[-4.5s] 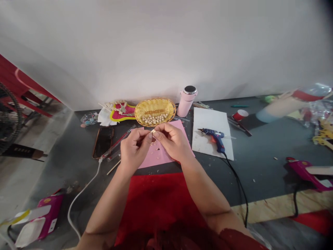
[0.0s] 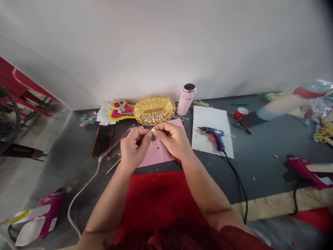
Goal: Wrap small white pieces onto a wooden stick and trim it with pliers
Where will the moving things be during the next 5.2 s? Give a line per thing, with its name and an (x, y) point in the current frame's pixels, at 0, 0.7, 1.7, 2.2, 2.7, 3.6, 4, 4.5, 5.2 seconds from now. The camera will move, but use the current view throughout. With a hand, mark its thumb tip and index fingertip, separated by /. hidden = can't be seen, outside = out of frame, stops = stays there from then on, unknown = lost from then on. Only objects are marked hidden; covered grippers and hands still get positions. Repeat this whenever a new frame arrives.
small wooden stick with white wrapped tip: (152, 130) (153, 131) (154, 132) (153, 131) (153, 131) (156, 133) (155, 133) (152, 131) (129, 133)
left hand: (151, 134)/(151, 134) (151, 135)/(150, 135) (152, 136)/(151, 136) (150, 135)/(150, 135) (151, 135)/(150, 135) (153, 139)/(152, 138) (152, 139)/(152, 138) (148, 136)/(147, 135) (127, 136)/(127, 136)
right hand: (153, 131)/(152, 134) (153, 132)/(152, 133) (154, 133)/(153, 135) (153, 133)/(151, 134) (154, 133)/(151, 135) (157, 135)/(155, 138) (157, 135)/(154, 138) (154, 134)/(153, 138) (155, 142)/(156, 145)

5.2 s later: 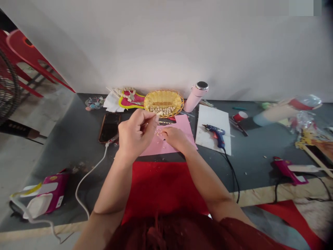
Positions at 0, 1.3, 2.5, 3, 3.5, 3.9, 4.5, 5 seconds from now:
small wooden stick with white wrapped tip: (158, 116) (154, 110) (150, 106) (151, 109) (154, 110) (154, 112) (156, 108) (154, 111)
red-handled cutting pliers: hidden (198, 116) (167, 122) (169, 123) stops
left hand: (156, 119)/(155, 119) (154, 114)/(152, 115) (150, 108)/(147, 111) (151, 111)/(149, 113) (153, 113)/(152, 115) (155, 112)/(151, 116) (157, 113)/(153, 114) (155, 115)/(151, 117)
right hand: (165, 133)/(164, 136) (184, 126)/(186, 123) (178, 132)/(169, 129) (176, 133)/(170, 115) (173, 132)/(163, 119) (175, 131)/(165, 115) stops

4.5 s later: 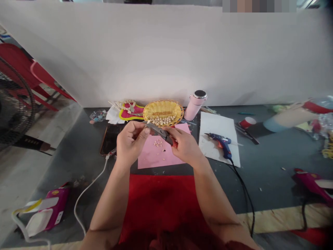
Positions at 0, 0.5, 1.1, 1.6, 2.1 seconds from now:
left hand: (149, 129)/(146, 129) (146, 131)/(143, 132) (145, 128)/(144, 130) (145, 133)/(143, 136) (151, 131)/(152, 132)

